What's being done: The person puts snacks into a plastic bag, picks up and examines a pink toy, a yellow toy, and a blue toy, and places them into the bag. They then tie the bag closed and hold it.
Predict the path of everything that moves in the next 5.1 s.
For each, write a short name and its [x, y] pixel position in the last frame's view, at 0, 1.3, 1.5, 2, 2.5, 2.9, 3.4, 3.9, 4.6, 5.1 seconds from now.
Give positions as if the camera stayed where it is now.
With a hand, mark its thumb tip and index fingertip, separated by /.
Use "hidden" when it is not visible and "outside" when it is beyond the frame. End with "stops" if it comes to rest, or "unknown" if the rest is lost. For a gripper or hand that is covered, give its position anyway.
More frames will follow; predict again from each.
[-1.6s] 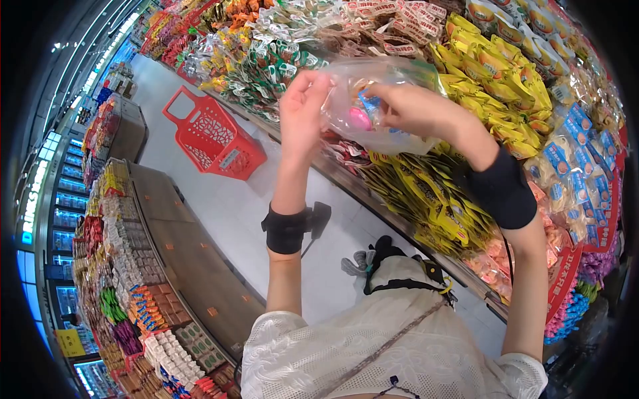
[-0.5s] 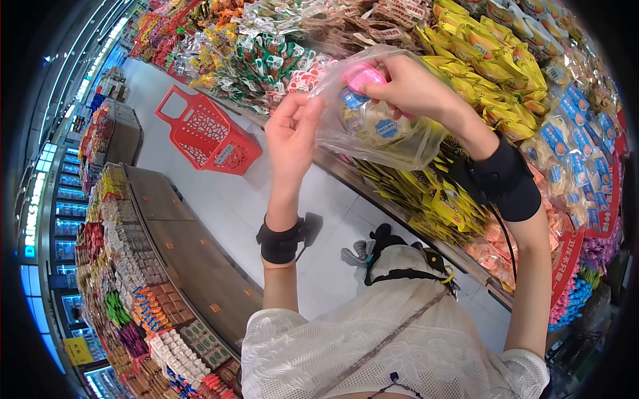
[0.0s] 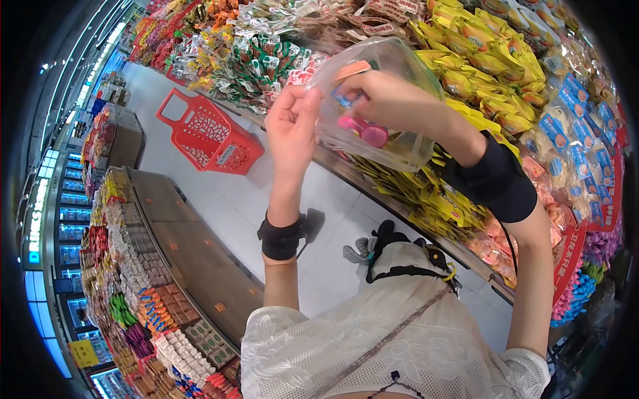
clear plastic bag of snacks: [377, 108] [395, 63] [429, 67] [466, 100] [456, 103] [473, 123] [478, 113] [436, 128] [368, 133] [327, 144]
pink plastic toy: [365, 131] [385, 86] [413, 86] [460, 154] [461, 179] [484, 183] [479, 145] [443, 161] [384, 187] [329, 192]
left hand: [311, 91]/[319, 97] [274, 1]/[300, 16] outside [395, 85]/[387, 99] [359, 35]/[382, 46] [451, 73]/[473, 73] [463, 194]/[438, 89] [471, 184]/[441, 121] [361, 208]/[342, 162] [286, 207]/[284, 173]
right hand: [359, 107]/[348, 96] outside unknown

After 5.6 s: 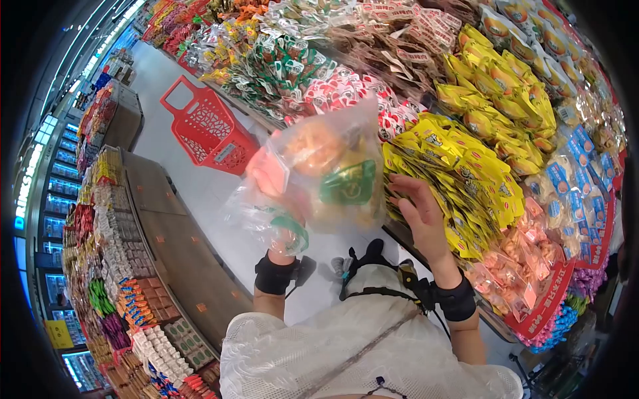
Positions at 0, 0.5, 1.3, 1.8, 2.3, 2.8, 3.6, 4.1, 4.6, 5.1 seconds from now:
clear plastic bag of snacks: [315, 178] [314, 223] [296, 268] [203, 244] [165, 215] [156, 171] [156, 119] [157, 90] [163, 78] [161, 62]
left hand: [255, 168]/[270, 142] [264, 221]/[276, 195] [249, 284]/[257, 269] [172, 251]/[180, 242] [150, 215]/[158, 211] [140, 177]/[147, 176] [145, 122]/[150, 123] [150, 90]/[154, 93] [149, 77]/[154, 80] [145, 62]/[151, 64]
right hand: [400, 202]/[398, 181] [359, 225]/[363, 197] [332, 257]/[325, 243] [227, 229]/[230, 217] [218, 168]/[219, 171] [202, 124]/[201, 128] [194, 88]/[194, 92] [181, 81]/[182, 81] [180, 70]/[183, 70] [184, 66]/[186, 66]

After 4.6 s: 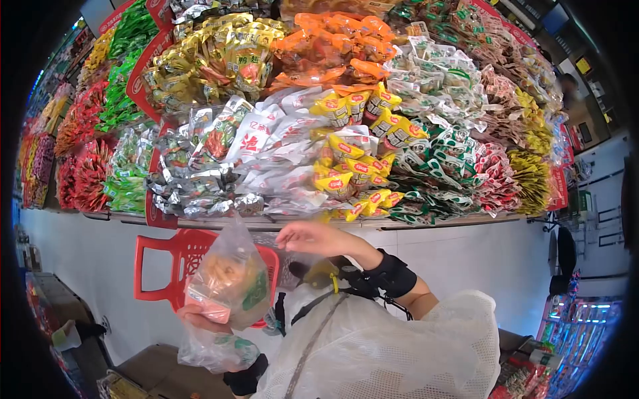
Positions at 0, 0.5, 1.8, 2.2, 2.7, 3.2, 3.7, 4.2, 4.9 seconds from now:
clear plastic bag of snacks: [226, 289] [237, 267] [251, 248] [248, 251] [247, 249] [252, 250] [252, 255] stops
green-edged clear snack packet: [454, 76] [454, 76] [454, 76] [457, 74] [478, 58] [455, 81] [447, 102] [445, 108] [472, 134]
left hand: [184, 317]/[198, 309] [178, 306]/[194, 294] [190, 282]/[207, 271] [189, 285]/[204, 278] [188, 285]/[204, 276] [191, 284]/[208, 276] [195, 287]/[210, 280] stops
right hand: [289, 247]/[281, 242] [323, 233]/[311, 229] [455, 109]/[452, 103] [466, 77]/[470, 74] [497, 55]/[495, 58] [483, 68]/[475, 67] [472, 79]/[464, 79] [470, 85]/[464, 86] [510, 119]/[501, 112]

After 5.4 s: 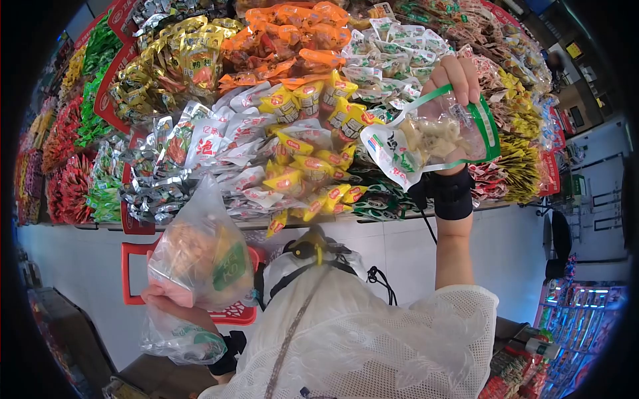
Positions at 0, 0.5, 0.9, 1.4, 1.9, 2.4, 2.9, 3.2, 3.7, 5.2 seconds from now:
green-edged clear snack packet: [431, 138] [426, 141] [426, 143] [373, 88] [376, 89] [399, 64] [389, 89] [397, 120] hidden [405, 95]
left hand: [148, 296]/[164, 289] [149, 297]/[163, 290] [148, 299]/[164, 291] [148, 298]/[163, 291] [150, 299]/[165, 294] [150, 303]/[164, 291] [152, 298]/[168, 288] [150, 294]/[165, 283] [150, 297]/[164, 288] [144, 286]/[160, 276]
right hand: [482, 98]/[478, 99] [475, 96]/[471, 104] [475, 99]/[469, 103] [417, 66]/[414, 60] [407, 66]/[406, 68] [425, 66]/[427, 64] [413, 89]/[417, 90] [418, 124]/[426, 118] [379, 111]/[367, 103] [429, 107]/[430, 105]

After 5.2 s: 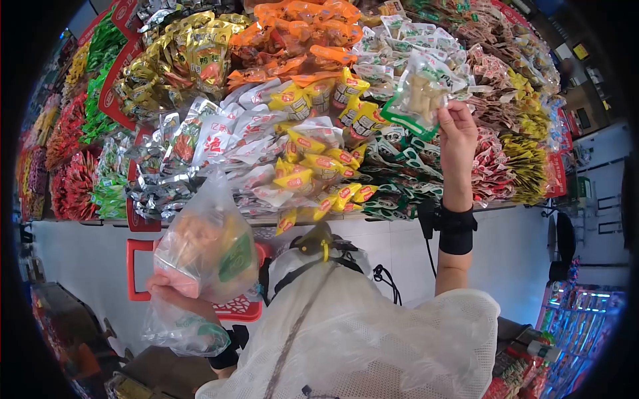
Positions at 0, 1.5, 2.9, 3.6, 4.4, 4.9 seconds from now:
clear plastic bag of snacks: [203, 255] [203, 256] [208, 263] [248, 242] [301, 269] [294, 290]
green-edged clear snack packet: [419, 96] [409, 101] [436, 64] hidden hidden hidden
left hand: [151, 287]/[167, 277] [156, 285]/[169, 278] [157, 286]/[174, 274] [185, 278]/[199, 263] [250, 310]/[271, 283] [244, 307]/[272, 293]
right hand: [443, 108]/[444, 106] [434, 110]/[434, 107] [449, 68]/[454, 71] [415, 138]/[416, 128] [337, 260]/[329, 218] [332, 285]/[329, 250]

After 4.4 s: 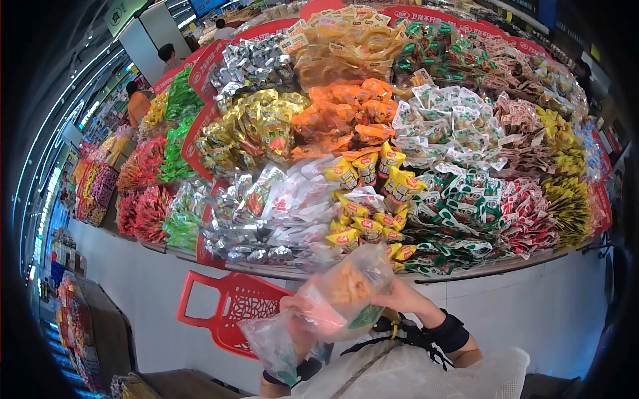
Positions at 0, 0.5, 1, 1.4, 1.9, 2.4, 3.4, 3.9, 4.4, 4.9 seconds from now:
clear plastic bag of snacks: [334, 301] [329, 323] [388, 329] [467, 348] [530, 342] [564, 287] [596, 256] [613, 252] [619, 229] [622, 215]
left hand: [285, 318]/[307, 305] [283, 325]/[309, 321] [355, 325]/[371, 325] [454, 347]/[467, 345] [536, 335]/[536, 337] [573, 271]/[570, 280] [591, 242]/[591, 249] [619, 242]/[614, 249] [619, 218]/[617, 225] [622, 205]/[622, 209]
right hand: [368, 301]/[367, 268] [363, 325]/[367, 298] [429, 334]/[434, 307] [490, 350]/[497, 329] [536, 351]/[541, 335] [564, 304]/[566, 292] [603, 266]/[602, 259] [612, 264]/[612, 257] [621, 237]/[621, 231] [622, 215]/[620, 209]

